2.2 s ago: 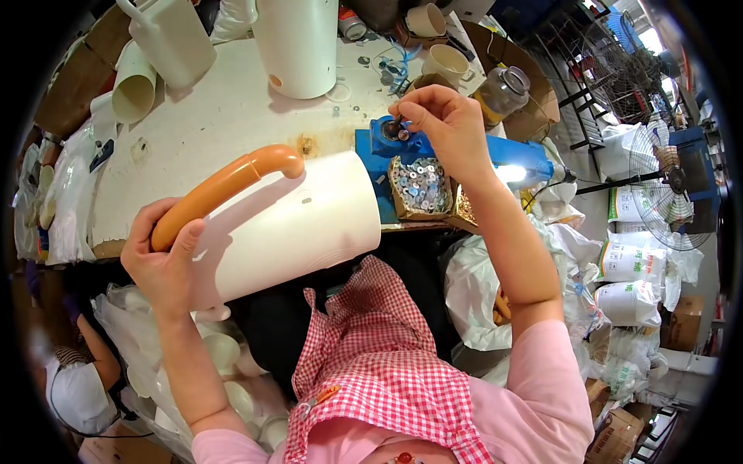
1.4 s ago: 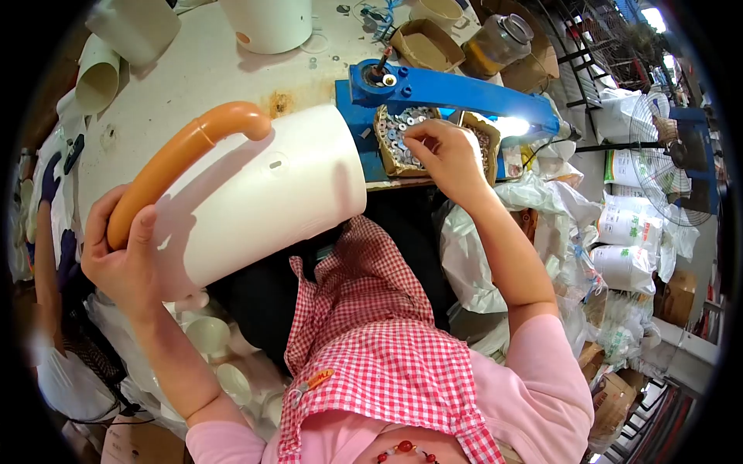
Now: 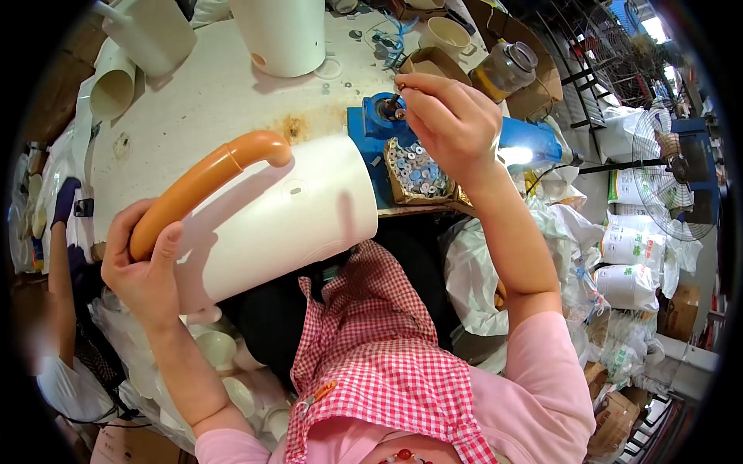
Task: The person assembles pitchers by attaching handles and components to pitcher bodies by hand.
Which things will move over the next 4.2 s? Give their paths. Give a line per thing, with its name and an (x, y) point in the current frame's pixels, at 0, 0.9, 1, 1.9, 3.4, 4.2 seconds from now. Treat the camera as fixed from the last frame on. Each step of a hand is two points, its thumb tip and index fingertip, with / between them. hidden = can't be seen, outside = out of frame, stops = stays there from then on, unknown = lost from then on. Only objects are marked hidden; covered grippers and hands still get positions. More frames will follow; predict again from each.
white pitcher with orange handle: (273, 218) (363, 111) (358, 116) (385, 128) (390, 132) (402, 136)
left hand: (177, 217)/(152, 205) (279, 53)/(249, 42) (279, 58)/(254, 48) (417, 64)/(383, 60) (411, 83)/(374, 65) (412, 80)/(392, 69)
right hand: (413, 100)/(413, 96) (453, 114)/(427, 100) (445, 112)/(422, 102) (436, 112)/(409, 107) (442, 112)/(415, 107) (435, 117)/(420, 118)

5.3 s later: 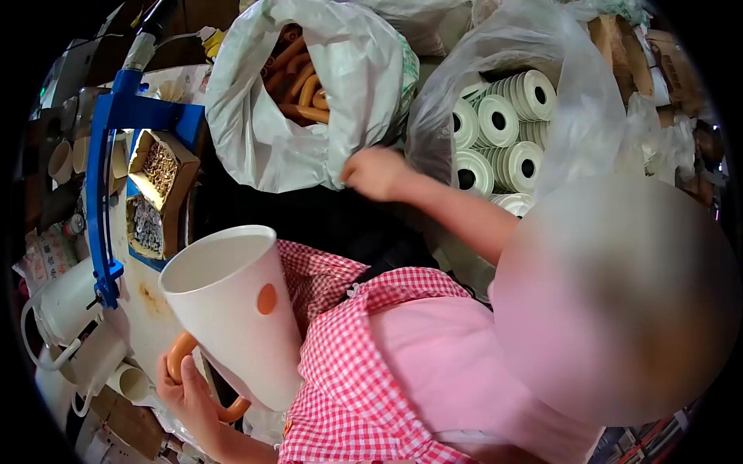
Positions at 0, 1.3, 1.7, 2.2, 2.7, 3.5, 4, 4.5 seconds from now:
white pitcher with orange handle: (238, 319) (191, 372) (166, 420) (176, 416) (180, 461) (169, 462) stops
white pitcher body with white bail handle: (67, 302) (67, 302) (67, 302) (67, 302) (67, 302) (67, 302) (121, 403) (268, 307)
white round pitcher base: (511, 205) (150, 304) (150, 323) (156, 312) (155, 410) (178, 418) (178, 418) hidden
left hand: (185, 349)/(189, 350) (248, 399)/(221, 387) (245, 403)/(224, 396) (257, 395)/(228, 393) (202, 455)/(184, 454) unknown
right hand: (351, 172)/(351, 168) (207, 312)/(161, 277) (187, 321)/(159, 293) (132, 279)/(151, 263) (144, 249)/(166, 255) outside (170, 336)/(173, 318) (230, 269)/(241, 264)

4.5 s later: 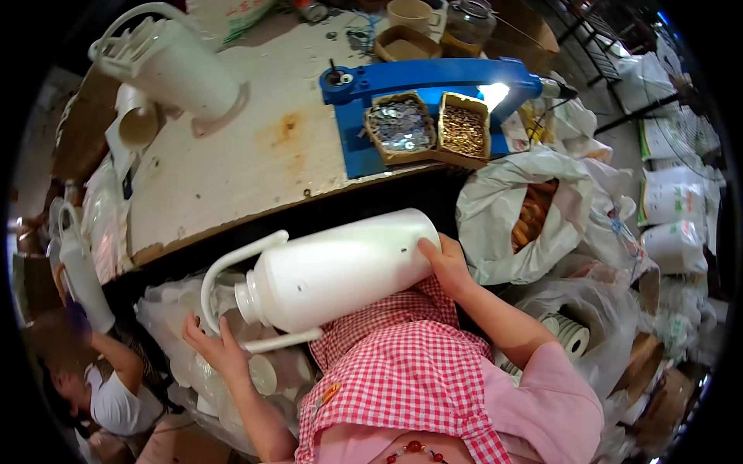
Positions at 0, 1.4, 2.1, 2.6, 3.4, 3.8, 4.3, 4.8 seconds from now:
white pitcher body with white bail handle: (339, 269) (356, 258) (357, 255) (358, 256) (356, 256) (348, 255) (228, 211) (363, 91)
left hand: (208, 318)/(199, 311) (256, 257)/(256, 246) (255, 254)/(254, 240) (256, 253)/(255, 240) (256, 254)/(255, 240) (239, 254)/(241, 244) (134, 282)/(143, 271) (224, 90)/(244, 84)
right hand: (420, 236)/(413, 239) (457, 112)/(458, 107) (329, 55)/(329, 53) (378, 119)/(379, 117) (339, 56)/(331, 53) (344, 74)/(349, 66) (255, 167)/(257, 139) (454, 45)/(454, 34)

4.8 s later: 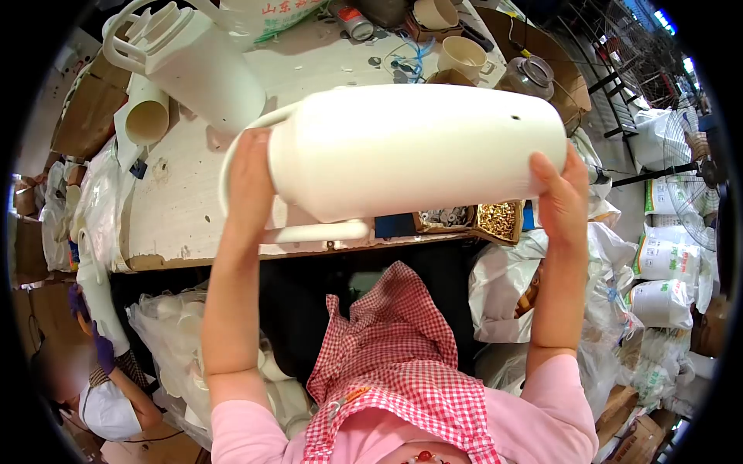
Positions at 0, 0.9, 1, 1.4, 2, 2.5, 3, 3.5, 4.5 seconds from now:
white pitcher body with white bail handle: (412, 151) (449, 157) (452, 160) (468, 161) (465, 155) (447, 171) (419, 189) stops
orange curved handle: hidden hidden hidden hidden (569, 301) (564, 235) (473, 166) (466, 154) (452, 166)
left hand: (260, 131)/(284, 123) (317, 133)/(328, 137) (314, 128)/(314, 111) (410, 122)/(404, 97) (400, 115)/(400, 95) (418, 153)/(394, 104) (406, 151)/(390, 111) (408, 155)/(391, 114) (404, 151)/(387, 118)
right hand: (537, 153)/(532, 126) (553, 170)/(547, 147) (549, 172)/(543, 151) (569, 273)/(558, 282) (562, 307)/(567, 300) (519, 176)/(514, 175) (399, 103)/(420, 117) (394, 115)/(421, 105) (386, 123)/(417, 105)

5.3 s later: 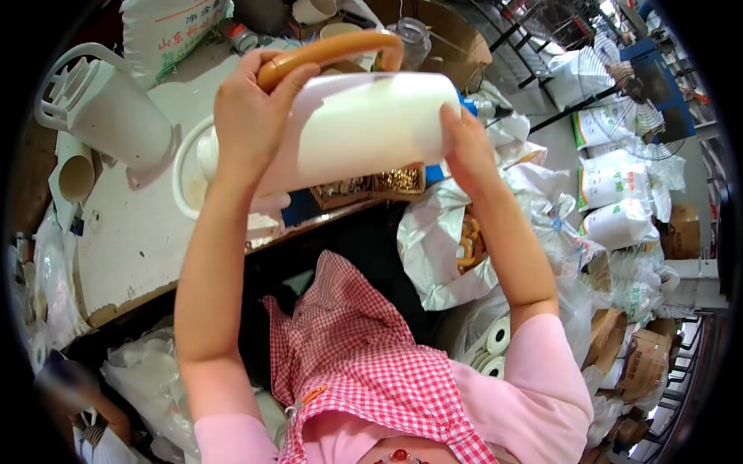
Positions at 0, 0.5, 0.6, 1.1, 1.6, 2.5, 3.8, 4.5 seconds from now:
white pitcher body with white bail handle: (342, 130) (207, 188) (194, 216) (207, 238) (201, 237) (202, 236) (190, 212) (228, 139)
orange curved handle: (331, 49) (121, 120) (105, 156) (140, 206) (134, 215) (133, 213) (117, 190) (176, 97)
left hand: (315, 68)/(290, 61) (97, 168)/(91, 165) (87, 207)/(83, 203) (127, 247)/(120, 243) (125, 255)/(118, 252) (124, 256)/(116, 252) (106, 236)/(99, 233) (153, 130)/(138, 127)
right hand: (446, 103)/(426, 100) (398, 164)/(398, 159) (386, 177)/(387, 173) (398, 157)/(402, 149) (258, 113)/(259, 108) (316, 175)/(315, 169) (263, 167)/(267, 147) (298, 112)/(287, 108)

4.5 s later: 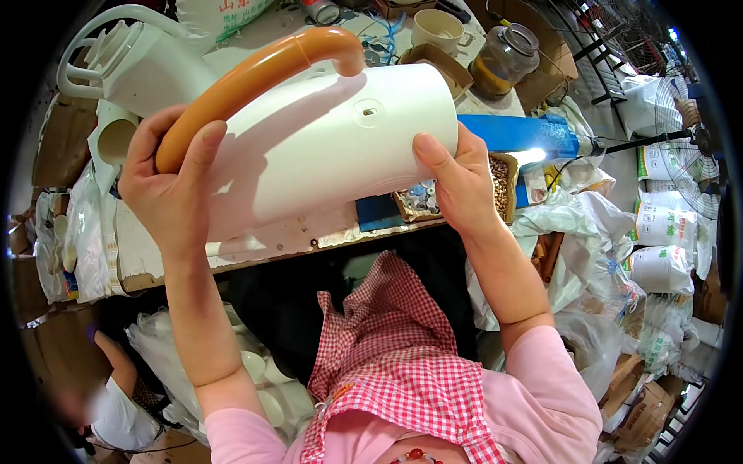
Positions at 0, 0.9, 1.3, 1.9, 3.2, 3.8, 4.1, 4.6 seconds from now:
white pitcher body with white bail handle: (325, 148) (352, 174) (354, 169) (360, 174) (370, 161) (278, 269) (406, 308) (465, 323)
orange curved handle: (250, 79) (333, 87) (333, 85) (340, 90) (345, 100) (186, 212) (349, 379) (436, 375)
left hand: (215, 121)/(192, 113) (365, 93)/(338, 93) (356, 91)/(336, 92) (365, 99)/(337, 97) (370, 120)/(340, 103) (218, 209)/(218, 200) (376, 333)/(362, 299) (468, 351)/(441, 322)
right hand: (424, 132)/(400, 117) (418, 127)/(392, 124) (416, 129)/(394, 121) (417, 130)/(397, 117) (413, 133)/(402, 121) (566, 299)/(572, 297) (526, 346)/(531, 349) (478, 408)/(493, 408)

